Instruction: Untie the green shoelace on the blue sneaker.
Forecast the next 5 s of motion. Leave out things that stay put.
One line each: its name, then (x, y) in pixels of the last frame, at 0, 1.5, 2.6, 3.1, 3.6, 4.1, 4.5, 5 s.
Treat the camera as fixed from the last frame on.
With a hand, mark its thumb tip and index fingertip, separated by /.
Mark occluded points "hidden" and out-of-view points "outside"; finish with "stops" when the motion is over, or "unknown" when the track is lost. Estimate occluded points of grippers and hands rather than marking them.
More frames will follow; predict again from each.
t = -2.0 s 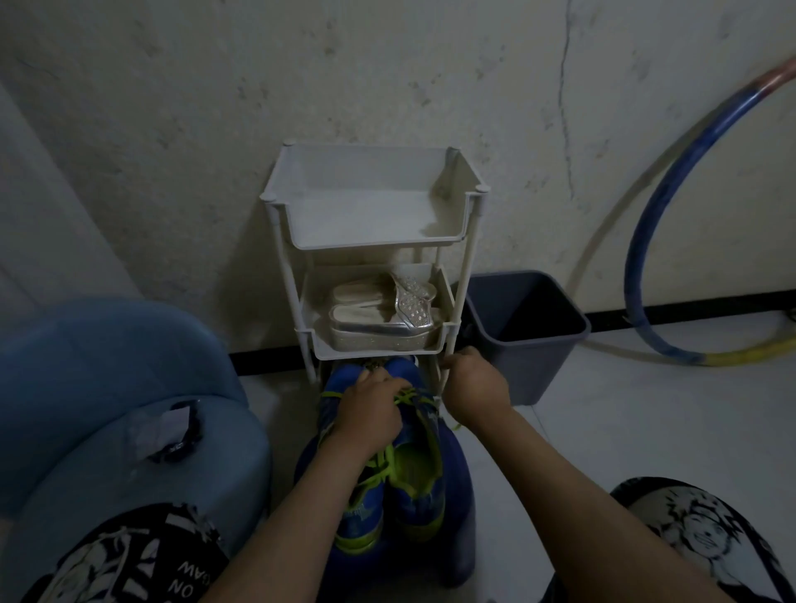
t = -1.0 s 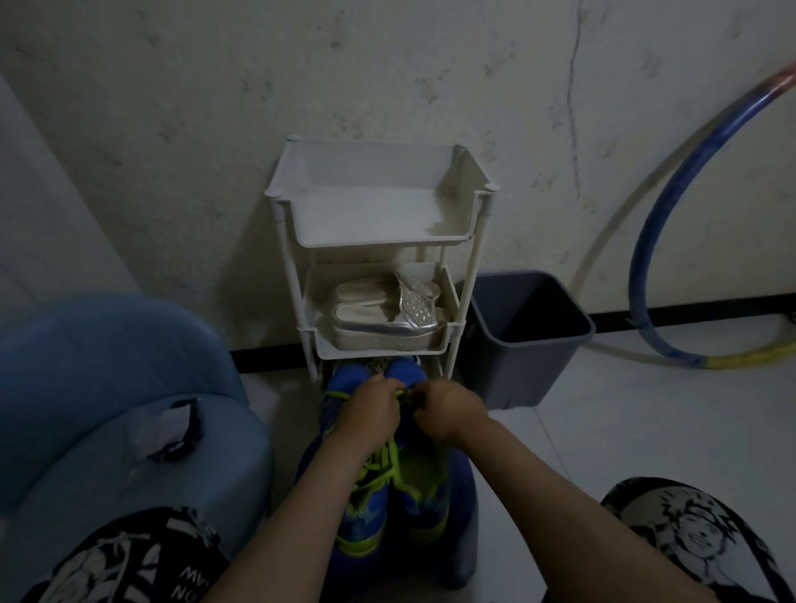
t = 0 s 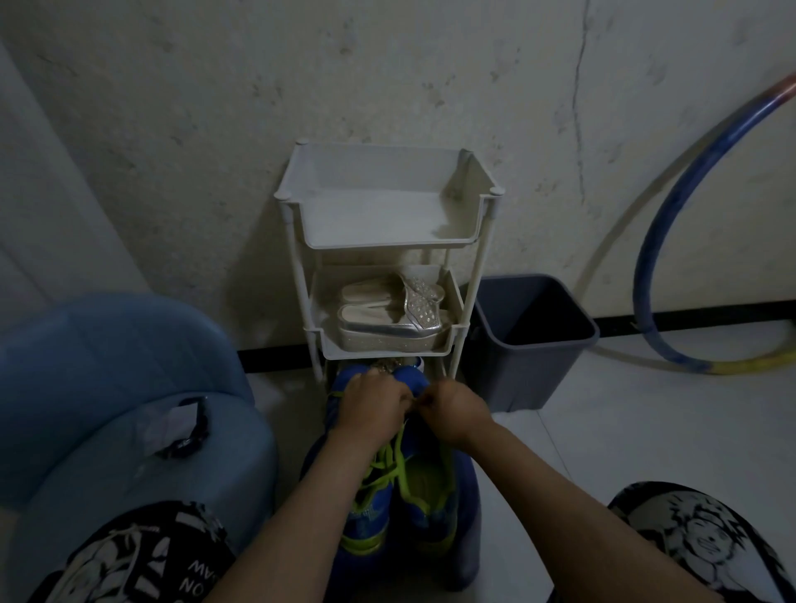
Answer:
green shoelace: (412, 399) (408, 385) (409, 402) (384, 391) (402, 399) (415, 397) (422, 391) (408, 401)
left hand: (410, 390)/(410, 393) (405, 401)/(421, 393) (398, 394)/(402, 396) (370, 379)/(373, 359) (403, 417)/(403, 393) (399, 408)/(407, 405) stops
right hand: (419, 402)/(422, 410) (418, 401)/(419, 408) (425, 404)/(418, 405) (414, 411)/(406, 395) (415, 397)/(415, 395) (422, 407)/(403, 390) (446, 374)/(434, 376) (407, 402)/(416, 407)

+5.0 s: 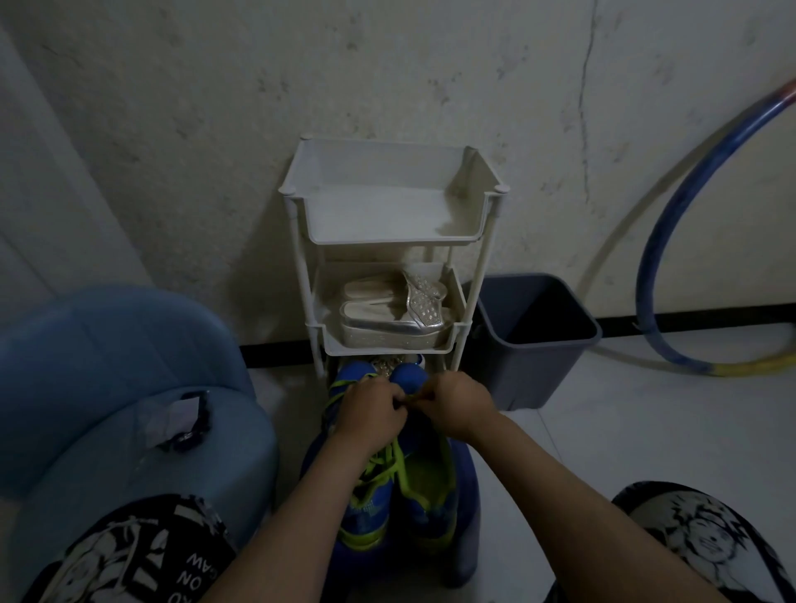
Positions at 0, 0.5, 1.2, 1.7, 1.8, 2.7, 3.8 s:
green shoelace: (409, 398) (423, 392) (426, 378) (413, 394) (418, 395) (425, 392) (424, 398)
left hand: (403, 405)/(410, 404) (407, 394)/(410, 398) (410, 399)/(409, 401) (413, 396)/(413, 401) (414, 401)/(412, 405) (410, 403)/(412, 403) (399, 405)/(413, 387)
right hand: (409, 400)/(418, 404) (435, 374)/(427, 362) (459, 343)/(448, 341) (419, 391)/(414, 398) (426, 379)/(419, 388) (445, 365)/(444, 377) (444, 395)/(440, 379)

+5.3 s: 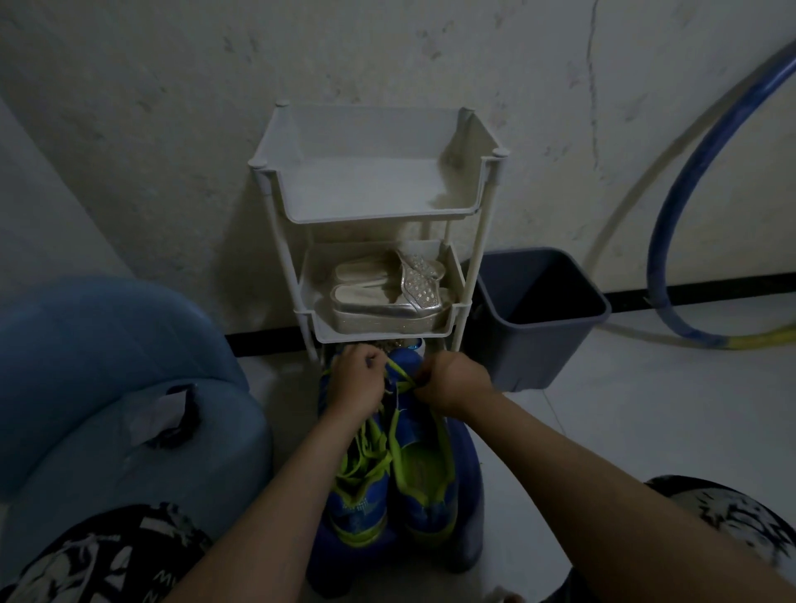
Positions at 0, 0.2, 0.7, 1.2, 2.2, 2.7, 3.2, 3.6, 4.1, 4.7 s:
green shoelace: (398, 370) (400, 375) (401, 376) (400, 367) (404, 377) (384, 352) (404, 376) (386, 350) (404, 377) (400, 372)
left hand: (378, 352)/(383, 361) (388, 360)/(396, 355) (399, 360)/(402, 368) (396, 358)/(415, 334) (410, 373)/(414, 367) (343, 321)/(353, 328) (405, 369)/(408, 364) (352, 322)/(359, 321) (402, 367)/(403, 370) (395, 367)/(406, 348)

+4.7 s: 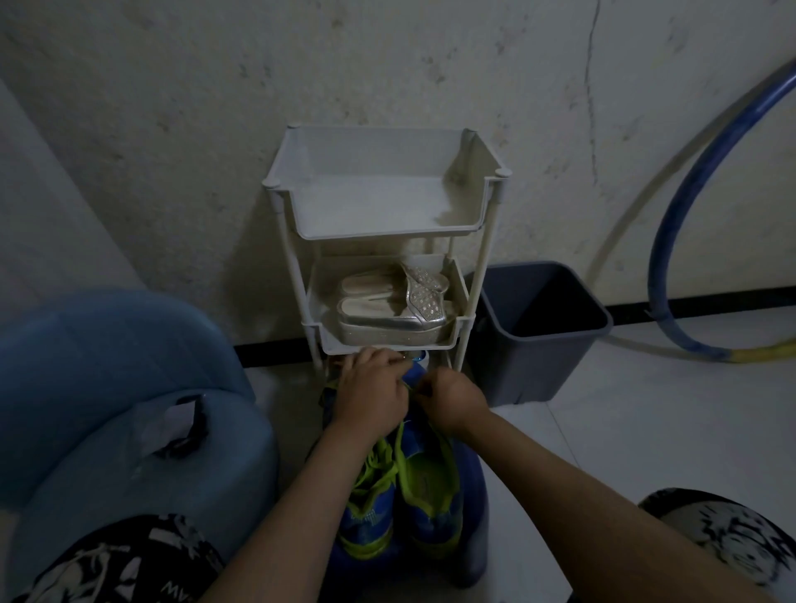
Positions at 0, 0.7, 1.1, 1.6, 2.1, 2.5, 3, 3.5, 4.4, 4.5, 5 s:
green shoelace: (405, 384) (381, 383) (395, 391) (415, 387) (423, 391) (410, 393) (426, 373) (413, 386) (417, 377) (423, 369) (409, 390)
left hand: (401, 379)/(411, 360) (364, 371)/(357, 360) (407, 406)/(400, 385) (405, 399)/(410, 390) (407, 398)/(409, 390) (402, 386)/(406, 391) (403, 389)/(405, 396) (403, 395)/(405, 395) stops
right hand: (416, 392)/(416, 399) (419, 399)/(403, 388) (409, 385)/(418, 383) (427, 381)/(423, 373) (436, 349)/(428, 360) (411, 399)/(404, 400) (451, 355)/(444, 353) (420, 369)/(420, 375) (436, 349)/(432, 360) (453, 331)/(445, 340) (410, 392)/(414, 395)

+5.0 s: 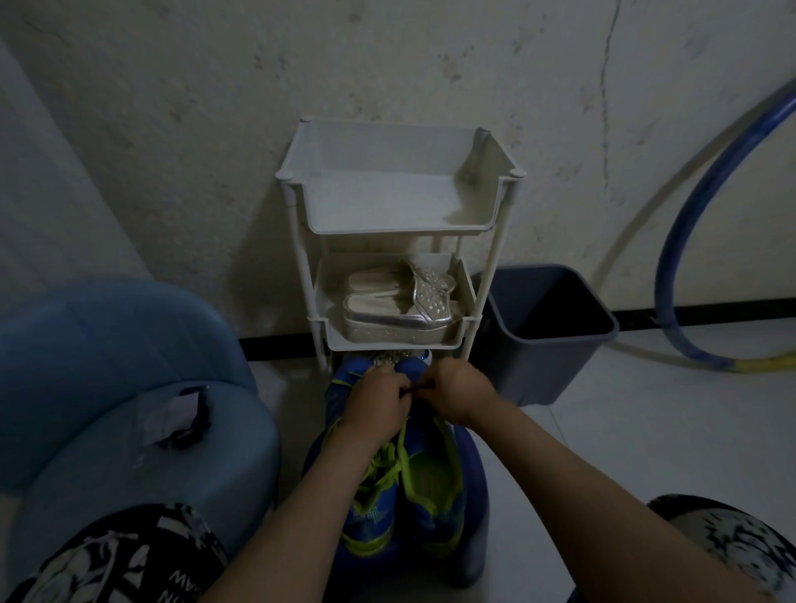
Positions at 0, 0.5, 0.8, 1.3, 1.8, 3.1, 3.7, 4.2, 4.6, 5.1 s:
green shoelace: (414, 389) (422, 375) (414, 387) (432, 391) (422, 391) (409, 383) (401, 372) (398, 370) (398, 365) (404, 359)
left hand: (406, 390)/(410, 388) (409, 387)/(409, 394) (407, 390)/(408, 390) (409, 392)/(412, 389) (403, 387)/(407, 388) (404, 383)/(403, 386) (399, 382)/(398, 378) (392, 365)/(393, 374) (400, 365)/(403, 369) (383, 363)/(394, 371)
right hand: (415, 391)/(418, 394) (455, 347)/(447, 334) (414, 387)/(413, 386) (462, 353)/(454, 362) (420, 397)/(419, 386) (414, 381)/(415, 385) (399, 369)/(401, 371) (418, 383)/(419, 387) (408, 364)/(407, 365) (419, 371)/(423, 383)

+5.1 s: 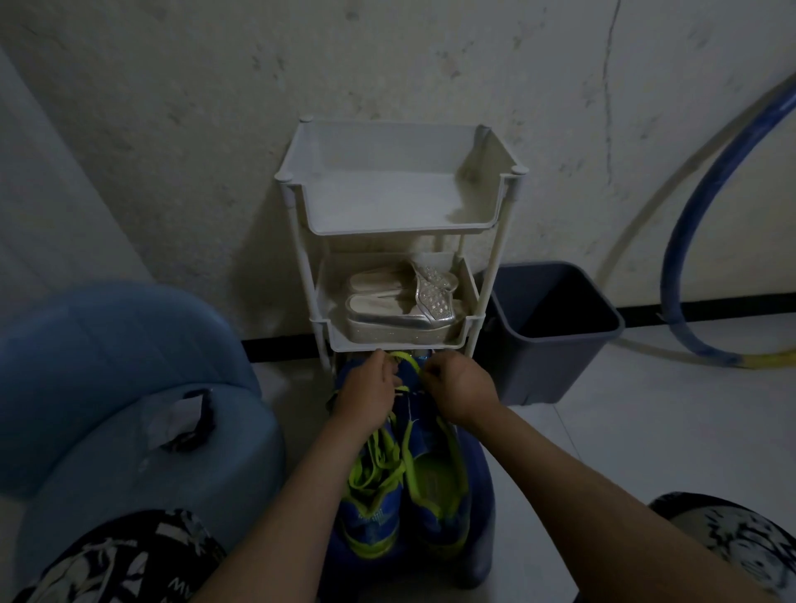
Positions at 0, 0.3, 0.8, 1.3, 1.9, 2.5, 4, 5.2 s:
green shoelace: (407, 359) (404, 350) (401, 356) (395, 357) (408, 363) (398, 384) (391, 387) (403, 351)
left hand: (386, 364)/(397, 372) (401, 367)/(401, 317) (384, 336)/(391, 350) (379, 351)/(395, 317) (395, 348)/(399, 366) (386, 353)/(397, 325) (369, 377)/(384, 349) (392, 365)/(397, 363)
right hand: (422, 371)/(427, 383) (415, 359)/(416, 364) (422, 392)/(418, 389) (420, 384)/(422, 387) (415, 386)/(415, 388) (423, 381)/(422, 385) (421, 390)/(411, 385) (414, 357)/(415, 372)

